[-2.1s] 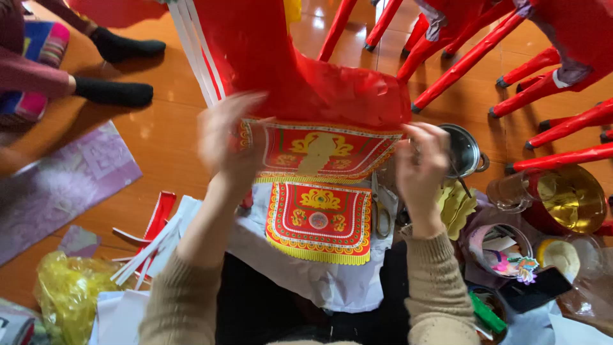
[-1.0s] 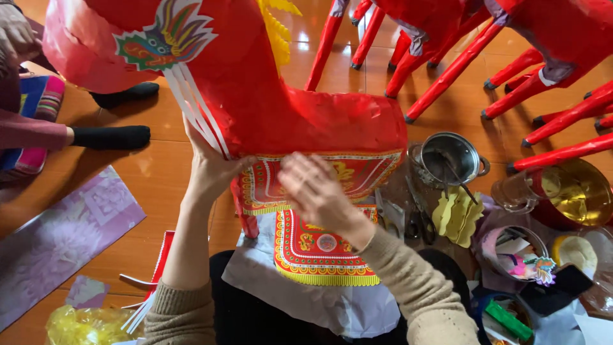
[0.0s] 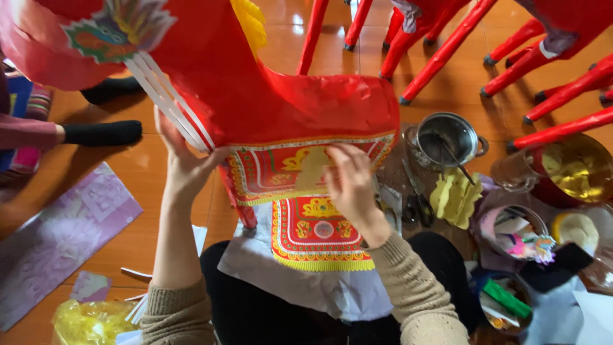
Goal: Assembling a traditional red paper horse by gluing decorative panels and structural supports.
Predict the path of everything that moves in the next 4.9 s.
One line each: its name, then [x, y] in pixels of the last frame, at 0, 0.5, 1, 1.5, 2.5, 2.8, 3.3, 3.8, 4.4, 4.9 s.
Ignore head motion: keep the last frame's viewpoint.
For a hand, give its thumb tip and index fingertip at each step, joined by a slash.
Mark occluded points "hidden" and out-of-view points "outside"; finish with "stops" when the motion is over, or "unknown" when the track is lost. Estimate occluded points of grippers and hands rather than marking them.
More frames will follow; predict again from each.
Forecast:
red paper horse: [268, 103] [277, 130] [277, 130] [277, 130] [277, 130] [277, 130] [281, 120] [291, 114] [309, 102] [361, 111]
red and gold fringed paper panel: [308, 170] [309, 169] [309, 169] [309, 169] [309, 169] [309, 169] [310, 171] [308, 169] [331, 157] [407, 145]
gold-handled scissors: [382, 212] [382, 212] [382, 212] [382, 212] [382, 212] [382, 212] [381, 197] [386, 195] [407, 209] [407, 209]
left hand: [236, 145]/[170, 97] [372, 318]/[378, 289] outside [345, 309]/[349, 290] [242, 226]/[231, 215] [238, 218]/[223, 207] [255, 226]/[239, 205] [250, 217]/[233, 203] [268, 219]/[256, 206] [309, 242]/[312, 232]
right hand: [326, 166]/[329, 148] [417, 166]/[416, 164] [422, 170]/[419, 171] [608, 231]/[603, 241] outside/[577, 316] outside [378, 214]/[380, 210] [392, 217]/[397, 196] [308, 249]/[301, 234] [280, 125]/[313, 107]

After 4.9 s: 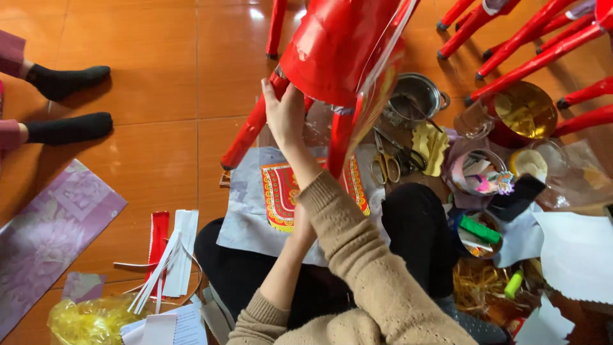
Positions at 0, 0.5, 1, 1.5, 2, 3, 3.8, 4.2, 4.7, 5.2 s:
red paper horse: [340, 48] [275, 58] [286, 92] [263, 99] [266, 100] [268, 89] [272, 94] [273, 97] [290, 95] [289, 92]
wooden glue stick: hidden hidden hidden hidden [417, 114] [436, 100] [361, 49] [387, 60] [245, 173] [259, 161]
left hand: [302, 202]/[303, 193] [247, 170]/[218, 161] [262, 185]/[250, 179] [254, 188]/[241, 182] [255, 186]/[247, 179] [253, 183]/[241, 176] [252, 185]/[237, 178] [254, 185]/[241, 180] stops
right hand: [264, 81]/[293, 62] [323, 126]/[320, 107] [335, 121]/[346, 100] [318, 122]/[324, 110] [410, 126]/[420, 121] [437, 135]/[426, 128] [373, 118]/[368, 102] [375, 115]/[379, 108] [271, 185]/[268, 182] [283, 185]/[277, 181]

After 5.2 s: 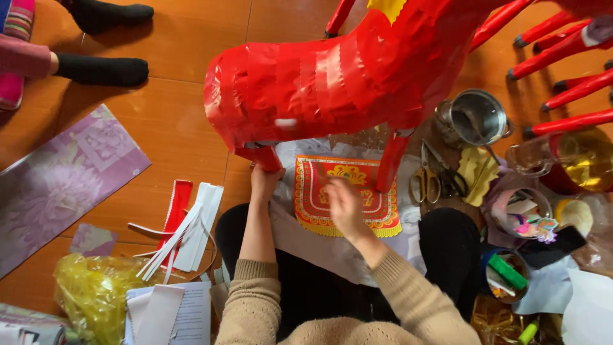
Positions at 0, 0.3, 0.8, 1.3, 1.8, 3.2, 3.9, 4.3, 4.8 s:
red paper horse: [350, 81] [349, 78] [340, 81] [327, 82] [329, 83] [279, 84] [297, 97] stops
wooden glue stick: [308, 155] [305, 155] [375, 144] [405, 144] [369, 145] [474, 129] [488, 125] [464, 184] [367, 189]
left hand: [285, 170]/[274, 162] [286, 169]/[273, 159] [286, 169]/[273, 160] [291, 169]/[278, 160] [290, 169]/[278, 159] [289, 185]/[278, 196] [330, 186]/[324, 182] [323, 205]/[327, 168] [328, 209]/[327, 166]
right hand: [329, 187]/[323, 181] [319, 183]/[320, 179] [382, 178]/[384, 171] [392, 169]/[397, 166] [382, 168]/[383, 164] [487, 138]/[494, 144] [492, 149]/[485, 148] [482, 219]/[475, 208] [387, 217]/[379, 204]

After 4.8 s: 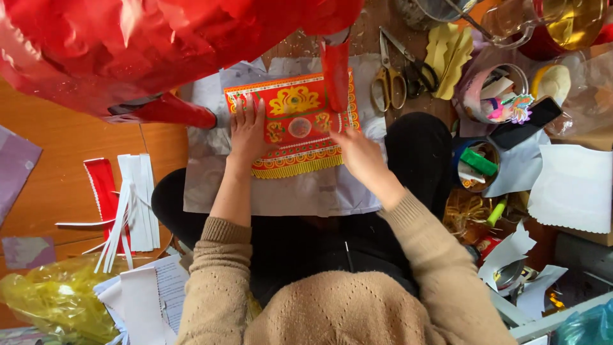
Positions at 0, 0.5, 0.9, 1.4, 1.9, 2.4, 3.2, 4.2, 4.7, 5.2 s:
wooden glue stick: [311, 123] [313, 102] [353, 77] [410, 40] outside [445, 9] [445, 9] hidden hidden hidden
yellow scalloped paper strip: hidden hidden hidden hidden hidden [456, 55] [463, 59] [401, 127] [296, 144] [303, 135]
left hand: [278, 150]/[262, 100] [276, 150]/[262, 100] [278, 151]/[262, 99] [280, 150]/[263, 100] [286, 146]/[264, 99] [290, 143]/[266, 94] [289, 144]/[266, 95] [275, 118]/[269, 105] [285, 115]/[282, 100] [301, 114]/[304, 94]
right hand: [342, 148]/[331, 134] [338, 140]/[326, 116] [363, 179]/[351, 168] [410, 170]/[396, 156] [506, 5]/outside [442, 69]/[447, 72] [451, 74]/[456, 79] [405, 131]/[408, 113] [299, 143]/[300, 132] [301, 123]/[305, 121]

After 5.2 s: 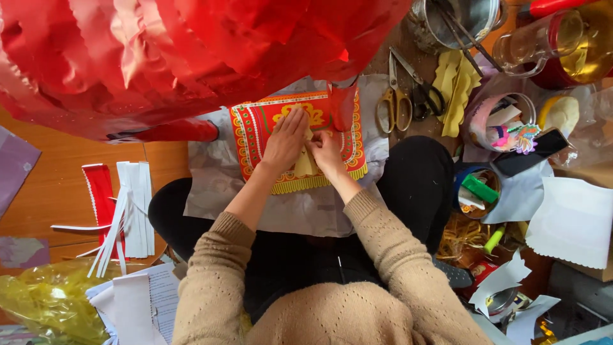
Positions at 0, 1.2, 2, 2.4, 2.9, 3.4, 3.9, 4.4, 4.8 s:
red and gold fringed paper panel: [300, 142] [300, 142] [302, 144] [302, 146] [301, 155] [255, 206] [207, 197] [222, 163] [225, 154]
yellow scalloped paper strip: [305, 153] [304, 142] [303, 144] [300, 147] [296, 155] [256, 211] [201, 207] [218, 174] [218, 165]
left hand: [304, 133]/[308, 114] [294, 172]/[295, 159] [254, 151]/[238, 132] [244, 139]/[241, 136] [278, 119]/[261, 102] [214, 218]/[216, 212] [65, 204]/[90, 209] [50, 145]/[56, 156] [75, 139]/[72, 146]
right hand: [304, 141]/[308, 138] [309, 175]/[304, 168] [272, 187]/[268, 178] [284, 184]/[285, 182] [281, 208]/[279, 198] [316, 164]/[312, 146] [305, 155]/[296, 154] [330, 96]/[335, 115] [325, 96]/[355, 115]

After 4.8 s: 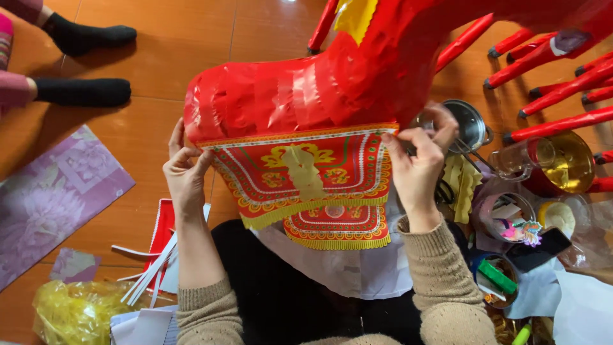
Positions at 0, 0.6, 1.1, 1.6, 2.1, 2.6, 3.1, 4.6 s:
red and gold fringed paper panel: [305, 172] [328, 160] [290, 177] [278, 172] [264, 170] [282, 181] [296, 170] [302, 157]
yellow scalloped paper strip: [305, 173] [310, 163] [292, 178] [277, 175] [276, 171] [284, 183] [297, 172] [300, 159]
left hand: [214, 151]/[208, 156] [187, 165]/[185, 167] [204, 149]/[202, 153] [205, 150]/[204, 153] [205, 149]/[203, 150] [208, 149]/[207, 152] [211, 147]/[206, 150] [295, 94]/[281, 70]
right hand: [384, 129]/[398, 144] [460, 155]/[474, 158] [382, 140]/[391, 144] [386, 165]/[384, 165] [331, 160]/[328, 148] [360, 177]/[358, 173] [381, 130]/[396, 135] [393, 121]/[408, 123]

